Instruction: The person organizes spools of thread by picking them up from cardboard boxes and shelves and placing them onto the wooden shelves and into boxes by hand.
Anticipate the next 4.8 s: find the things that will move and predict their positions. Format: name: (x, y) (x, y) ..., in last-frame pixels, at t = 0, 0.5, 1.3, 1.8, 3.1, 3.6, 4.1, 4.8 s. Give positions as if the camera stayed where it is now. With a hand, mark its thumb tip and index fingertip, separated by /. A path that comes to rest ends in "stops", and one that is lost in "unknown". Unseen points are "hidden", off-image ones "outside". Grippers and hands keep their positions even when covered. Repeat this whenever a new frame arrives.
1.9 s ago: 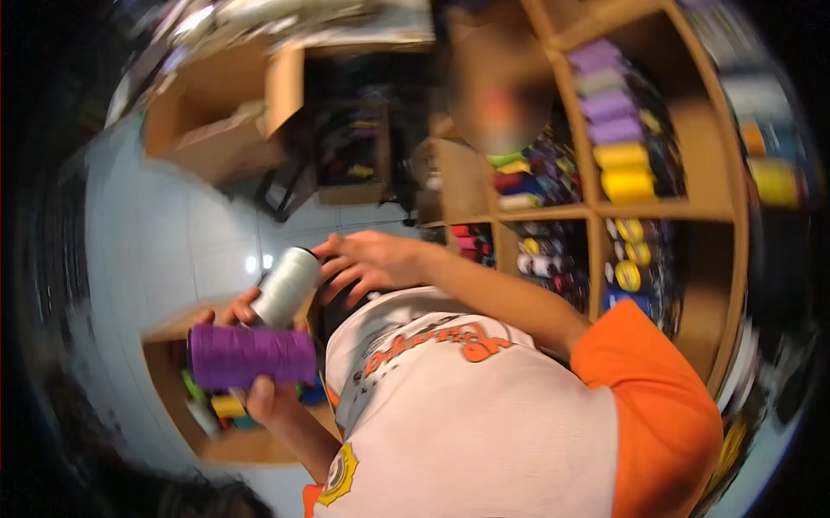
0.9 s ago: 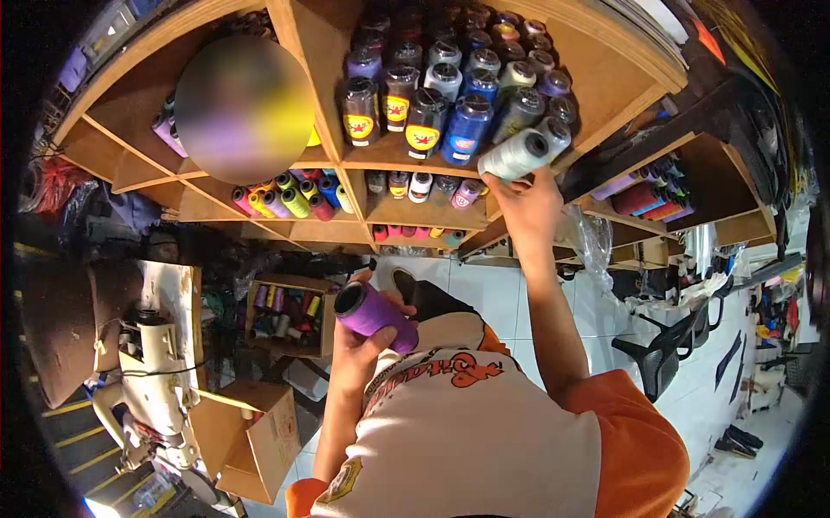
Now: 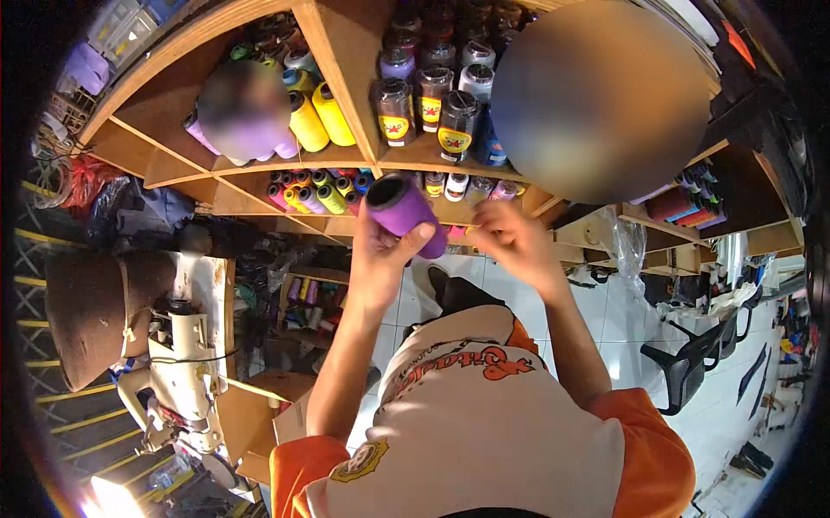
deep purple thread spool: (406, 215) (426, 301) (512, 206) (499, 218) hidden (507, 213) (479, 257) (336, 270)
golden thread spool: hidden hidden hidden hidden hidden hidden (377, 443) (293, 379)
lavender thread spool: hidden hidden hidden hidden hidden (474, 475) (428, 436) (338, 386)
navy thread spool: hidden hidden hidden hidden hidden (439, 498) (397, 476) (303, 408)
left hand: (428, 226)/(400, 190) (411, 330)/(396, 300) (358, 347)/(343, 334) (341, 494)/(339, 492) (449, 433)/(439, 454) (452, 491)/(442, 492) (412, 473)/(406, 459) (310, 408)/(297, 386)
right hand: (475, 233)/(482, 213) (450, 284)/(445, 278) (519, 200)/(521, 186) (450, 283)/(452, 274) (461, 259)/(465, 250) (526, 194)/(524, 180) (494, 236)/(493, 217) (370, 244)/(366, 225)

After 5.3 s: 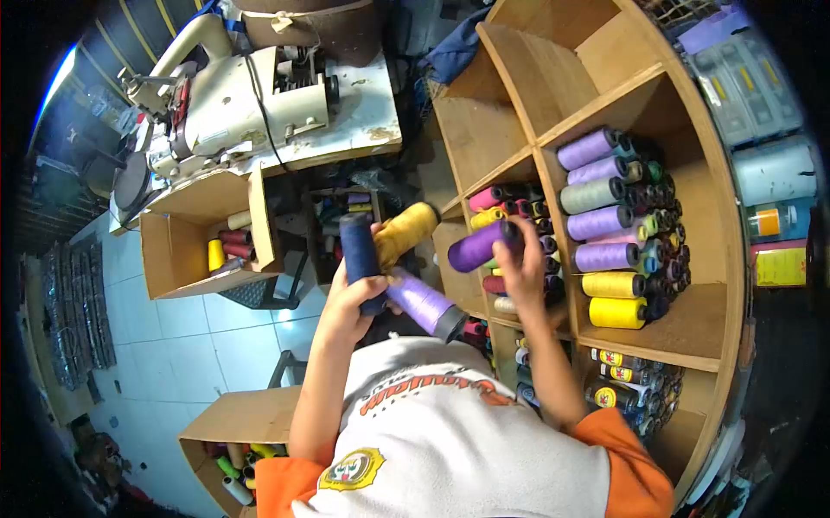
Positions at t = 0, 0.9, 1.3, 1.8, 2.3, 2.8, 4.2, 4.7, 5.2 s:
deep purple thread spool: (482, 246) (480, 171) (546, 66) (587, 51) (586, 43) stops
golden thread spool: (405, 232) (369, 147) (399, 108) (362, 109) (374, 92) (421, 20) (365, 60) (593, 42) (602, 64)
lavender thread spool: (424, 306) (344, 218) (385, 174) (351, 156) (359, 139) (404, 65) (342, 72) (312, 94) (326, 111)
navy thread spool: (362, 262) (298, 120) (339, 76) (323, 76) (339, 52) outside (323, 4) (305, 12) (315, 32)
left hand: (382, 283)/(378, 228) (318, 184)/(355, 152) (353, 144)/(378, 119) (323, 143)/(341, 128) (332, 121)/(348, 107) (380, 52)/(406, 41) (329, 53)/(346, 52) (297, 80)/(318, 75) (310, 97)/(326, 93)
right hand: (499, 244)/(508, 220) (501, 169)/(510, 171) (562, 53)/(567, 62) (589, 41)/(597, 48) (578, 43)/(581, 48) (438, 40)/(440, 20) (372, 68)/(371, 69) (601, 37)/(611, 45) (592, 71)/(598, 76)

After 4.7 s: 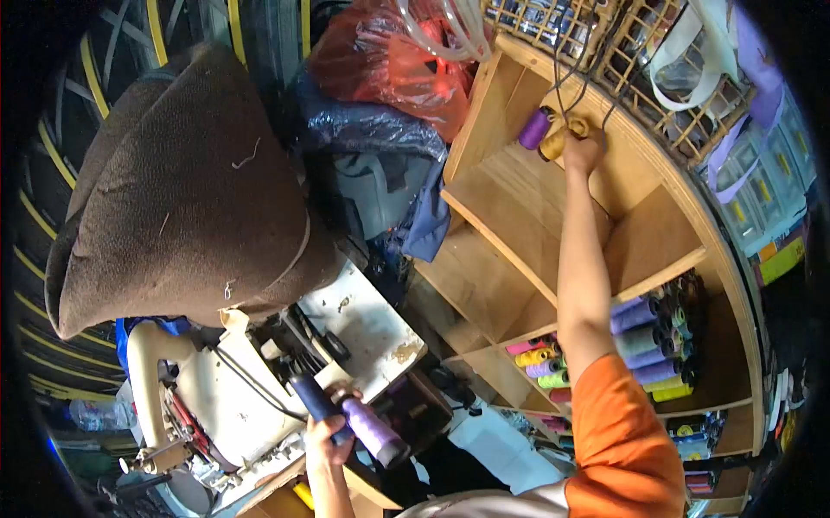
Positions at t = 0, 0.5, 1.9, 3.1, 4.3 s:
lavender thread spool: (373, 431) (396, 433) (591, 162) (569, 152) (569, 152)
navy thread spool: (319, 407) (344, 410) (357, 387) (601, 167) (581, 163)
left hand: (341, 423)/(340, 384) (367, 426)/(362, 393) (388, 401)/(372, 387) (443, 354)/(380, 294) (303, 512)/(296, 506)
right hand: (568, 126)/(579, 130) (552, 150)/(557, 149) (569, 163)/(582, 166) (581, 161)/(589, 167) (364, 471)/(357, 463)

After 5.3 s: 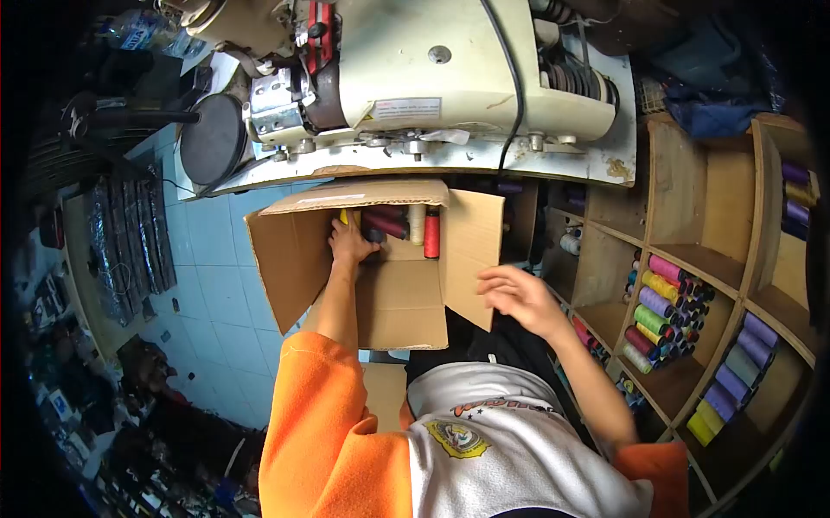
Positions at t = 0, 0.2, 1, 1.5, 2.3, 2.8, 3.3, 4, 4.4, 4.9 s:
maroon thread spool: (386, 227) (386, 227) (386, 227) (363, 235) (508, 257) (647, 248) (723, 320) (811, 273) (795, 255) (790, 246)
maroon thread spool: (389, 212) (389, 212) (367, 216) (357, 218) (561, 204) (713, 230) (700, 217) (755, 244) (788, 250) (773, 227)
bright yellow thread spool: (345, 216) (353, 218) (345, 221) (318, 274) (521, 221) (644, 194) (669, 197) (713, 228) (709, 226) (681, 204)
tangled gray thread spool: (373, 237) (376, 240) (368, 233) (315, 298) (468, 222) (611, 194) (643, 203) (694, 246) (712, 232) (681, 211)
left hand: (375, 248)/(351, 205) (371, 258)/(361, 210) (372, 246)/(349, 211) (325, 286)/(278, 254) (456, 235)/(480, 178) (624, 208)/(643, 202) (636, 202)/(657, 208) (720, 228)/(717, 194) (736, 231)/(712, 161) (697, 193)/(686, 159)
right hand: (491, 296)/(482, 276) (405, 290)/(400, 269) (389, 232)/(394, 218) (371, 237)/(375, 209) (509, 309)/(600, 197) (671, 291)/(714, 262) (734, 312)/(741, 253) unknown

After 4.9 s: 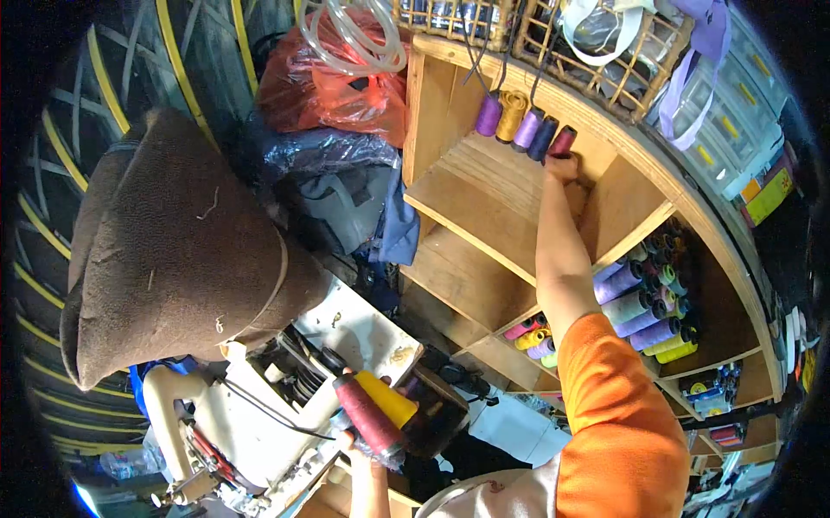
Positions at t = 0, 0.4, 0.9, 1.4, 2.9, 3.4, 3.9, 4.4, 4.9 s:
maroon thread spool: (367, 414) (377, 367) (529, 203) (576, 156) stops
bright yellow thread spool: (388, 399) (395, 356) (389, 367) (375, 400) (501, 333) (542, 283) (572, 199) (592, 177) (592, 176)
tangled gray thread spool: (362, 438) (370, 401) (384, 398) (370, 432) (437, 383) (494, 329) (516, 248) (528, 220) (535, 202)
left hand: (342, 440)/(362, 378) (355, 395)/(367, 341) (368, 394)/(358, 342) (356, 426)/(345, 382) (432, 358)/(427, 323) (526, 320)/(517, 286) (566, 221)/(549, 195) (577, 183)/(572, 180) (579, 188)/(569, 181)
right hand: (549, 147)/(561, 153) (415, 283)/(423, 271) (526, 215)/(524, 209) (562, 167)/(575, 168) (529, 344)/(488, 331) (549, 313)/(549, 268) (588, 329)/(599, 291) (592, 384)/(596, 362) (584, 376)/(588, 357)

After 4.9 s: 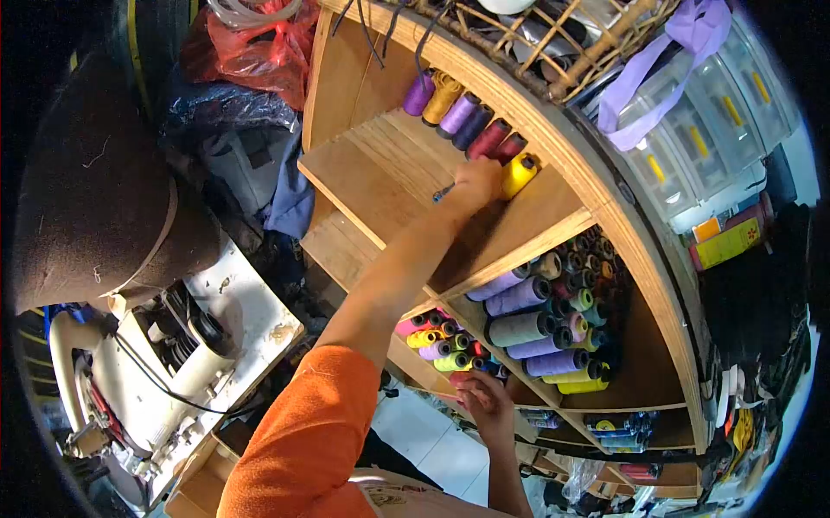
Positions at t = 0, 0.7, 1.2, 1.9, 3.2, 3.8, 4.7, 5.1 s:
tangled gray thread spool: (445, 193) (436, 188) (471, 136) (498, 154) hidden hidden hidden hidden
brown thread spool: hidden hidden hidden hidden (260, 488) (262, 490) (308, 454) (295, 448)
cream thread spool: hidden hidden hidden hidden (242, 456) (242, 456) (260, 458) (268, 458)
cream thread spool: hidden hidden hidden hidden hidden (204, 457) (254, 441) (254, 442)
left hand: (499, 186)/(490, 177) (410, 192)/(425, 160) (463, 166)/(456, 150) (486, 183)/(479, 148) (256, 493)/(251, 485) (232, 478)/(235, 474) (265, 440)/(259, 445) (268, 444)/(265, 440)
right hand: (462, 395)/(470, 374) (447, 395)/(453, 370) (466, 400)/(474, 382) (459, 396)/(464, 379) (305, 448)/(300, 438) (252, 489)/(247, 475) (297, 446)/(295, 430) (285, 439)/(283, 425)

